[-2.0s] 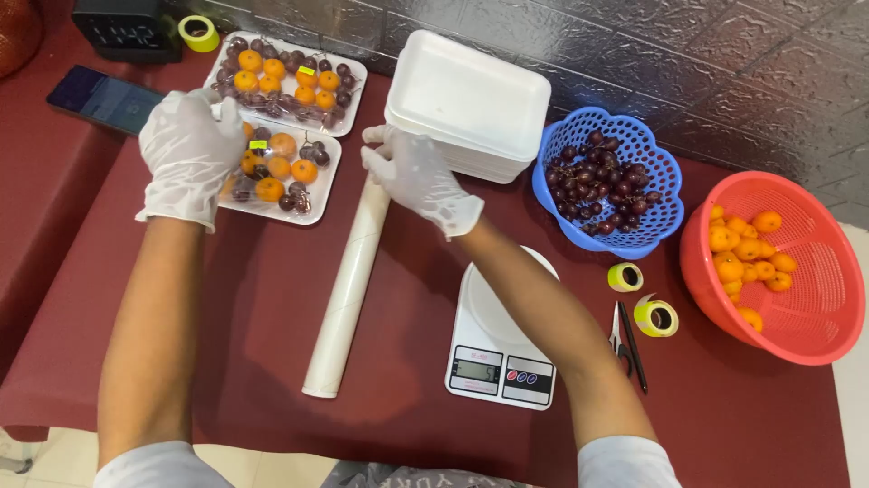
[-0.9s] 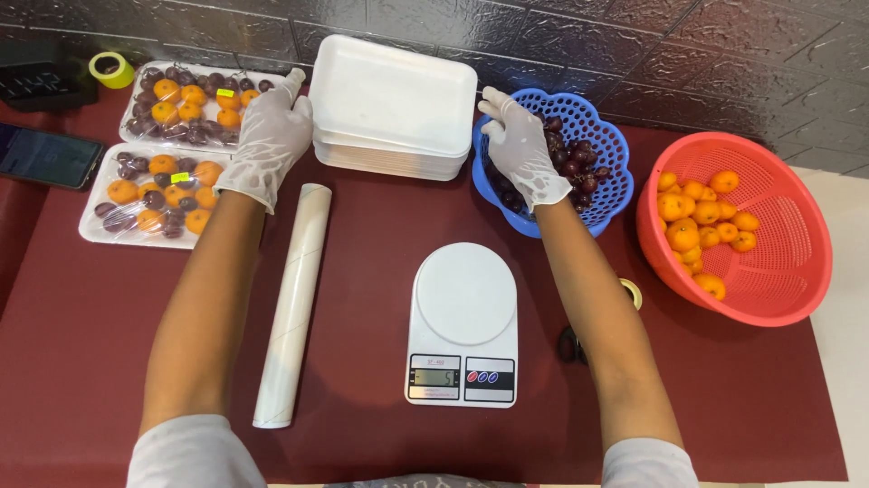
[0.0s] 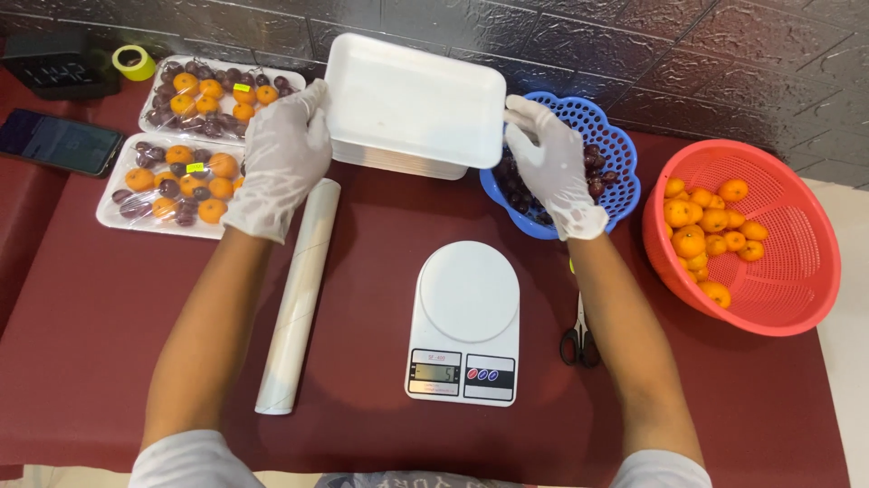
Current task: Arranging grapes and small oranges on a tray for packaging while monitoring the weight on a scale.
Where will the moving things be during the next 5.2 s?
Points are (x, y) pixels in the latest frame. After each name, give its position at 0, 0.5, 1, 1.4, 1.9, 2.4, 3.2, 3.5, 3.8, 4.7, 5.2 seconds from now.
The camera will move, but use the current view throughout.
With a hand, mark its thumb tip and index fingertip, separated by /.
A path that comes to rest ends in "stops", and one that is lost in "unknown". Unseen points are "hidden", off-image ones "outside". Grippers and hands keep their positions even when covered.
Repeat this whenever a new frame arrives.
white foam tray: (415, 102) (458, 197) (471, 277) (470, 288) stops
left hand: (316, 115)/(318, 85) (366, 220)/(369, 188) (391, 309)/(393, 278) (397, 320)/(395, 290) (402, 317)/(399, 288) (395, 318)/(393, 292) (385, 313)/(384, 279) (384, 314)/(385, 279) (384, 314)/(385, 279) (387, 320)/(386, 284) (453, 280)/(470, 238)
right hand: (511, 132)/(510, 99) (569, 232)/(566, 199) (572, 307)/(571, 275) (565, 319)/(565, 289) (568, 317)/(568, 288) (567, 321)/(567, 292) (586, 326)/(585, 300) (585, 325)/(584, 299) (584, 326)/(584, 299) (577, 319)/(577, 293) (647, 249)/(659, 214)

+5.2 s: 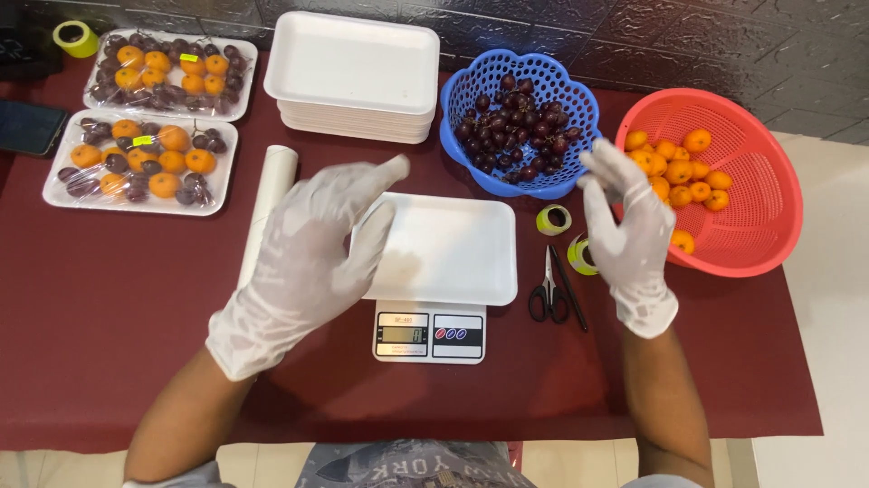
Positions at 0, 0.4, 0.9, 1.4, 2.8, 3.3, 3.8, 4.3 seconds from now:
left hand: (383, 209)/(397, 165) (461, 120)/(477, 100) (458, 108)/(467, 98) (457, 112)/(469, 103) (447, 130)/(455, 119) (444, 128)/(452, 117) (446, 130)/(456, 119) (439, 126)/(451, 115)
right hand: (590, 180)/(599, 142) (552, 101)/(556, 67) (477, 129)/(475, 108) (476, 116)/(479, 109) (480, 109)/(476, 95) (499, 127)/(487, 104) (490, 126)/(488, 112) (490, 107)/(489, 115)

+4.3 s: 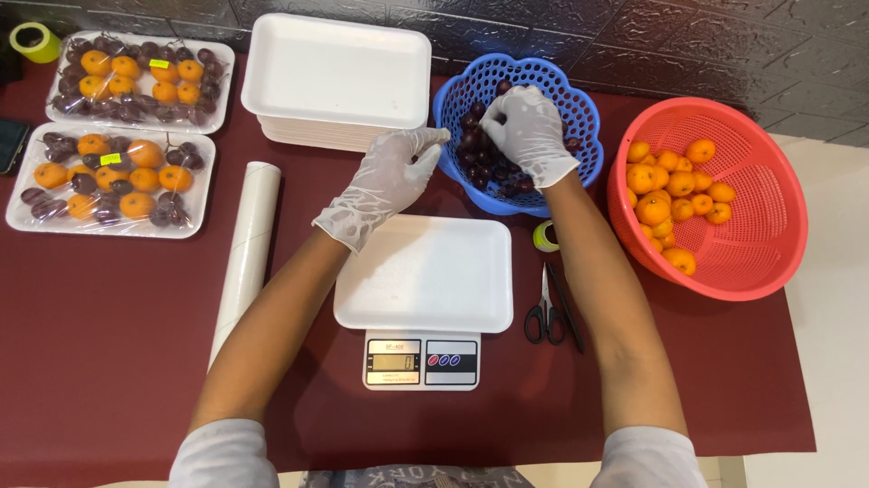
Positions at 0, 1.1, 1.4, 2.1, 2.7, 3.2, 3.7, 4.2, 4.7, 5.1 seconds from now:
small cluster of red grapes: (500, 117) (391, 229) (408, 264) (470, 294) (480, 312) stops
small cluster of red grapes: hidden hidden hidden hidden hidden hidden hidden hidden (575, 151) (554, 154)
left hand: (433, 149)/(446, 135) (358, 219)/(360, 196) (345, 230)/(344, 205) (357, 236)/(357, 208) (388, 290)/(385, 275) (347, 261)/(345, 224) (344, 262)/(344, 223) (343, 227)/(341, 188) (413, 150)/(414, 129) (447, 141)/(456, 125)
right hand: (487, 120)/(487, 128) (392, 224)/(392, 216) (410, 259)/(415, 252) (474, 288)/(477, 281) (483, 306)/(485, 298) (484, 308)/(487, 300) (476, 307)/(475, 297) (523, 256)/(519, 239) (581, 125)/(588, 87) (543, 150)/(562, 146)

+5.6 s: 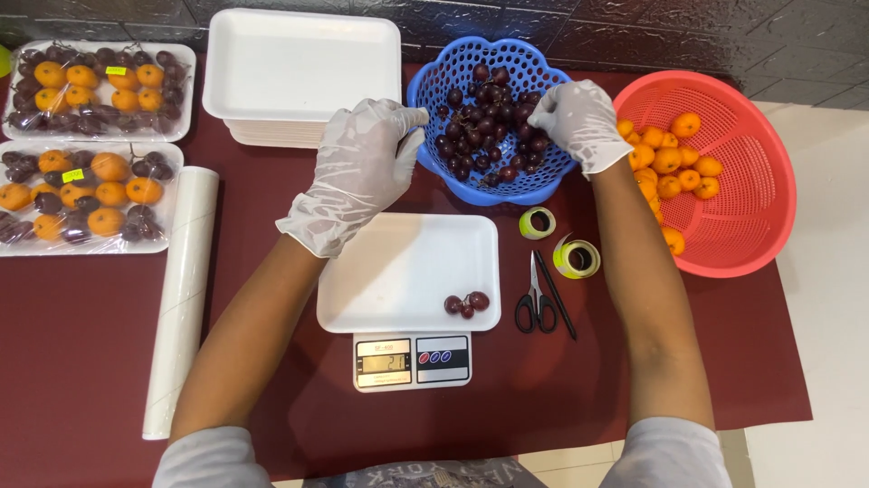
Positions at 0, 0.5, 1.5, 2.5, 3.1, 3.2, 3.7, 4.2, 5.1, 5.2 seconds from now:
small cluster of red grapes: (527, 115) (516, 114) (356, 245) (356, 240) stops
left hand: (418, 133)/(426, 116) (407, 143)/(414, 124) (320, 255)/(328, 234) (321, 255)/(327, 240) (323, 256)/(325, 243) (323, 256)/(322, 242) (318, 257)/(319, 242) (329, 256)/(327, 243) (541, 235)/(548, 221) (570, 227)/(571, 210)
right hand: (531, 118)/(538, 126) (527, 115)/(532, 117) (352, 247)/(353, 235) (351, 240)/(348, 231) (356, 235)/(349, 225) (358, 233)/(351, 223) (369, 233)/(361, 220) (384, 229)/(376, 214) (700, 213)/(680, 200) (717, 204)/(698, 196)

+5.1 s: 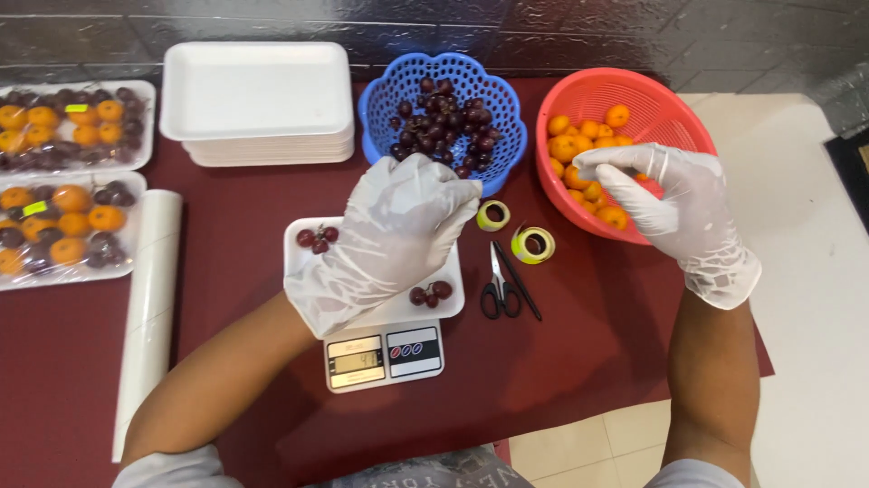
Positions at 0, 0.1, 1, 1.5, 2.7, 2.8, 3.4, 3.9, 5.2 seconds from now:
small orange: hidden hidden (650, 161) (638, 161) (640, 144) (635, 140) (552, 137) (448, 176) (417, 230)
left hand: (470, 203)/(475, 190) (497, 196)/(498, 182) (620, 151)/(611, 148) (612, 173)/(609, 171) (605, 153)/(618, 133) (608, 150)/(614, 124) (541, 151)/(552, 119) (449, 191)/(450, 160) (409, 241)/(407, 220)
right hand: (602, 169)/(586, 160) (618, 161)/(604, 157) (654, 139)/(641, 135) (633, 169)/(628, 152) (638, 160)/(647, 139) (631, 160)/(640, 135) (548, 162)/(559, 124) (450, 200)/(452, 157) (424, 247)/(418, 215)

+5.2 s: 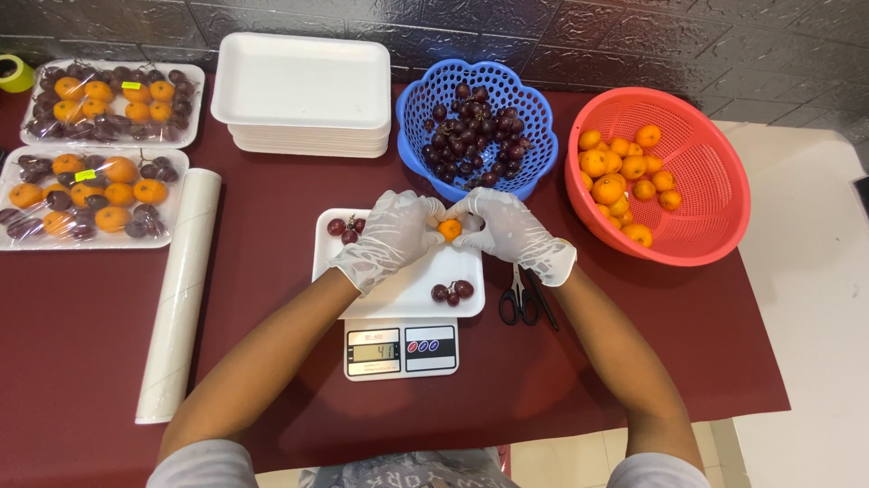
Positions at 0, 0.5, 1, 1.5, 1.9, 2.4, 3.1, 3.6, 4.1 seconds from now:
left hand: (440, 240)/(440, 219) (442, 243)/(442, 220) (435, 244)/(435, 221) (432, 217)/(432, 204) (399, 208)/(398, 196) (395, 209)/(394, 200) (406, 210)/(405, 201) (509, 210)/(510, 202) (581, 203)/(580, 196)
right hand: (457, 246)/(453, 214) (457, 247)/(453, 214) (456, 248)/(449, 215) (473, 238)/(463, 205) (473, 234)/(463, 204) (468, 235)/(461, 208) (463, 232)/(460, 205) (565, 223)/(563, 202) (680, 200)/(672, 192)

